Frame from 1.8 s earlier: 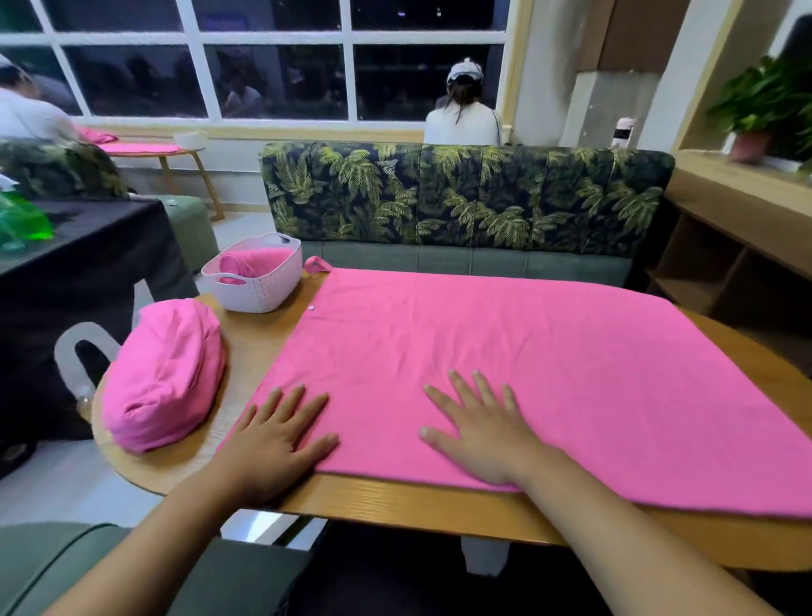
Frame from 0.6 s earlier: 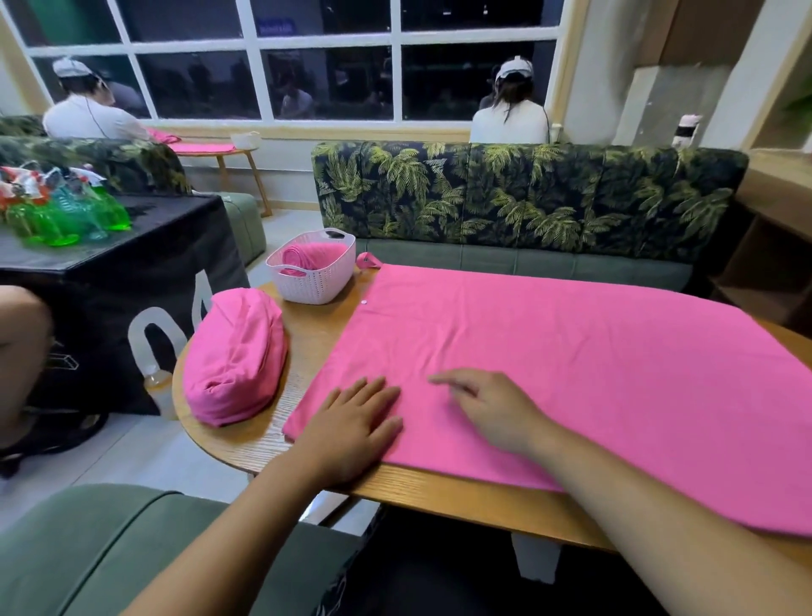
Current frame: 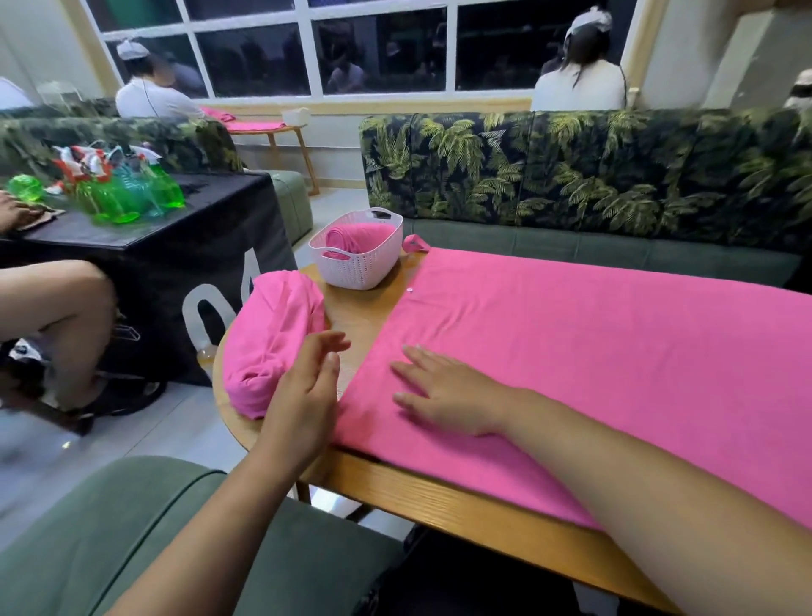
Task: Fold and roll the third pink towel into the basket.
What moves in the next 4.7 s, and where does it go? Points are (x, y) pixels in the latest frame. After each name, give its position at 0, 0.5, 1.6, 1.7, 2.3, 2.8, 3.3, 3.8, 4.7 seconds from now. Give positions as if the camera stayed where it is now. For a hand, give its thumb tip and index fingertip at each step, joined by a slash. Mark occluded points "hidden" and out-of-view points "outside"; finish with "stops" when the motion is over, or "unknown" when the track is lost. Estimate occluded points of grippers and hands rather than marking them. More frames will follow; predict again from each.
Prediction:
left hand: (329, 354)/(346, 339) (314, 371)/(332, 350) (475, 387)/(489, 367) (515, 422)/(512, 386) (567, 359)/(561, 340) (607, 387)/(578, 343) outside (769, 480)/(762, 456) (788, 604)/(759, 584)
right hand: (393, 399)/(392, 359) (437, 310)/(434, 291) (480, 445)/(483, 396) (510, 472)/(513, 419) (594, 376)/(591, 342) outside outside outside outside

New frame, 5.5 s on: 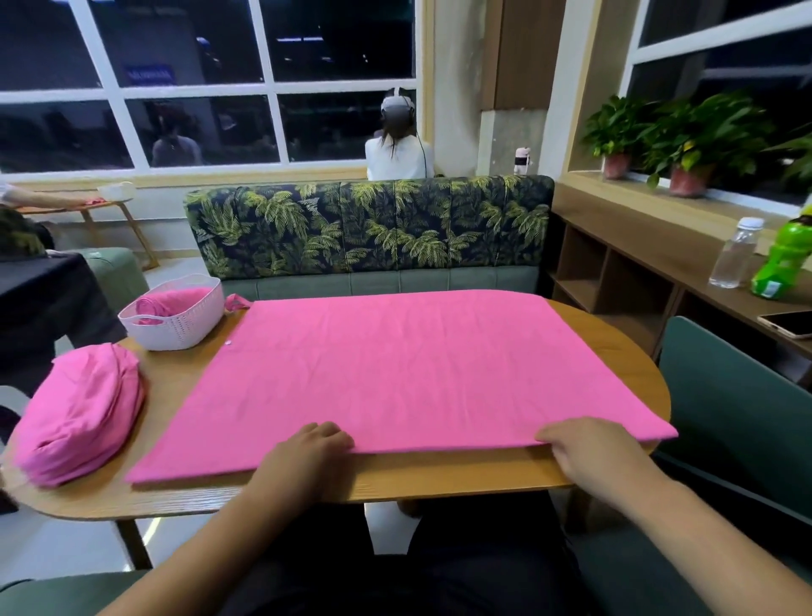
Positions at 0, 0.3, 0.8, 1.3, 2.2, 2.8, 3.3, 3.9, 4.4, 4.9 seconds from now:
pink towel with hanging loop: (400, 371) (397, 365) (406, 397) (406, 368) (410, 376) (417, 400) (426, 405) (414, 396) (429, 393) (429, 393)
left hand: (340, 460)/(349, 447) (268, 450)/(263, 455) (258, 478)/(250, 481) (258, 312)/(254, 314) (363, 342)/(357, 325) (298, 350)/(301, 340) (264, 351)/(262, 352) (242, 313)/(237, 308) (259, 334)/(261, 329) (259, 334)/(260, 329)
right hand: (555, 441)/(536, 438) (560, 433)/(561, 450) (601, 446)/(603, 430) (522, 297)/(526, 305) (434, 328)/(436, 314) (456, 348)/(453, 328) (474, 327)/(479, 328) (488, 299)/(478, 297) (474, 316)/(470, 319) (473, 312)/(471, 317)

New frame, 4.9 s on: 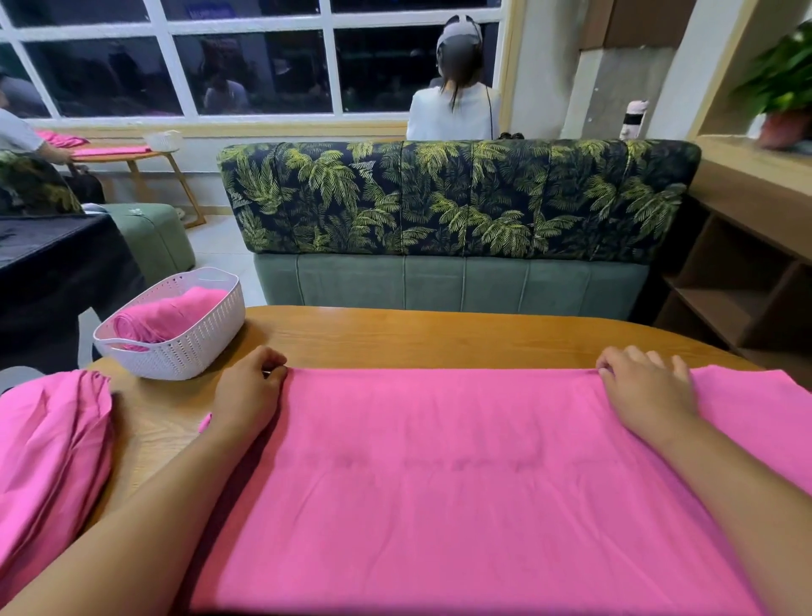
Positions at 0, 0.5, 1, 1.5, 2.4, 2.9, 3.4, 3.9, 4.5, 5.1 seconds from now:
pink towel with hanging loop: (520, 476) (535, 477) (533, 477) (529, 473) (534, 494) (539, 512) (532, 508) (521, 511) (523, 510) (565, 478)
left hand: (283, 370)/(286, 364) (454, 400)/(445, 380) (358, 392)/(342, 365) (337, 388)/(327, 361) (308, 529)/(300, 466) (412, 602)/(373, 479) (397, 589)/(366, 478) (492, 609)/(450, 483) (556, 556)/(516, 486) (587, 379)/(576, 379)
right hand: (607, 369)/(601, 375) (530, 424)/(533, 382) (530, 426)/(535, 381) (529, 422)/(536, 385) (432, 542)/(461, 462) (473, 600)/(464, 514) (678, 605)/(659, 527) outside/(622, 540) outside/(737, 570) (767, 416)/(736, 396)

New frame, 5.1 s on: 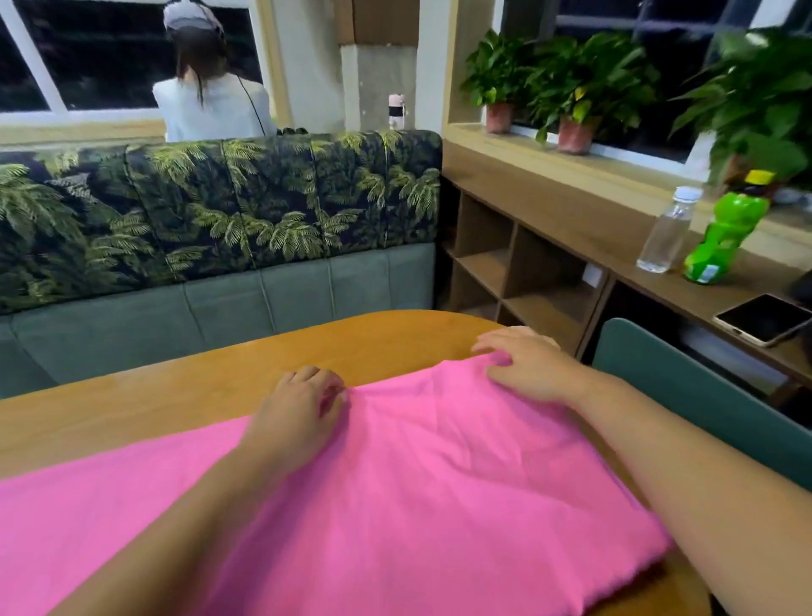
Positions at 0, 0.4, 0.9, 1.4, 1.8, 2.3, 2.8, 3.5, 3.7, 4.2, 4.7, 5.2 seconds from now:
pink towel with hanging loop: (343, 508) (358, 495) (367, 482) (355, 493) (330, 486) (345, 492) (265, 561) outside outside outside outside outside
left hand: (345, 392)/(342, 392) (345, 395)/(345, 397) (345, 392)/(344, 395) (343, 388)/(338, 393) (330, 378)/(334, 375) (330, 397)/(343, 385) (328, 568)/(328, 511) outside/(332, 576) outside outside outside outside
right hand: (491, 374)/(473, 361) (489, 400)/(490, 376) (502, 354)/(494, 335) (509, 351)/(492, 338) (327, 515)/(311, 454) (460, 389)/(468, 352) (391, 514)/(394, 458) (633, 550)/(577, 499) (586, 594)/(520, 569) outside outside outside

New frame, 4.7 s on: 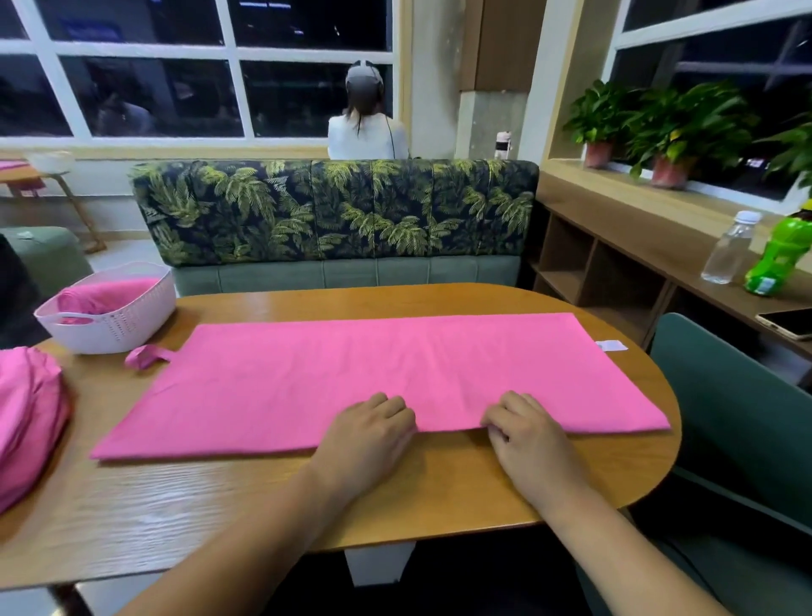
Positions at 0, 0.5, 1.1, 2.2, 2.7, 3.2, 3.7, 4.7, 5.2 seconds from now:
pink towel with hanging loop: (387, 378) (396, 376) (395, 376) (392, 382) (393, 388) (396, 389) (393, 346) (405, 357) (399, 355)
left hand: (407, 425)/(396, 433) (223, 448)/(222, 446) (252, 443)/(250, 448) (204, 459)/(204, 459) (200, 458)/(212, 454) (184, 460)/(189, 460) (208, 324)/(207, 320) (229, 332)/(225, 339) (233, 331)/(230, 336)
right hand: (497, 436)/(489, 432) (553, 417)/(541, 419) (535, 426)/(524, 423) (535, 428)/(526, 421) (532, 436)/(520, 435) (545, 420)/(530, 410) (518, 308)/(508, 310) (490, 317)/(490, 323) (433, 321)/(427, 311)

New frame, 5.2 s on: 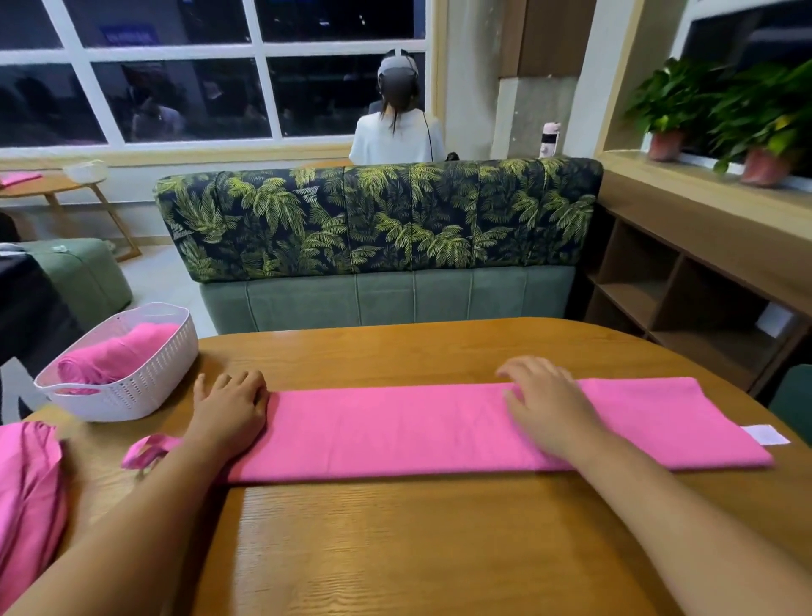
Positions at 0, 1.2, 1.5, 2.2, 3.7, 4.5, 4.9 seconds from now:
pink towel with hanging loop: (463, 429) (461, 429) (461, 428) (464, 428) (462, 440) (436, 426) (439, 435)
left hand: (262, 392)/(259, 398) (298, 416)/(295, 386) (293, 406)/(285, 381) (463, 455)/(459, 396) (436, 388)/(448, 355) (412, 329)/(404, 316) (419, 396)/(402, 364)
right hand: (507, 388)/(498, 372) (449, 426)/(453, 385) (443, 434)/(453, 386) (602, 414)/(588, 377) (481, 475)/(483, 421) (428, 370)/(426, 342) (446, 395)/(435, 370)

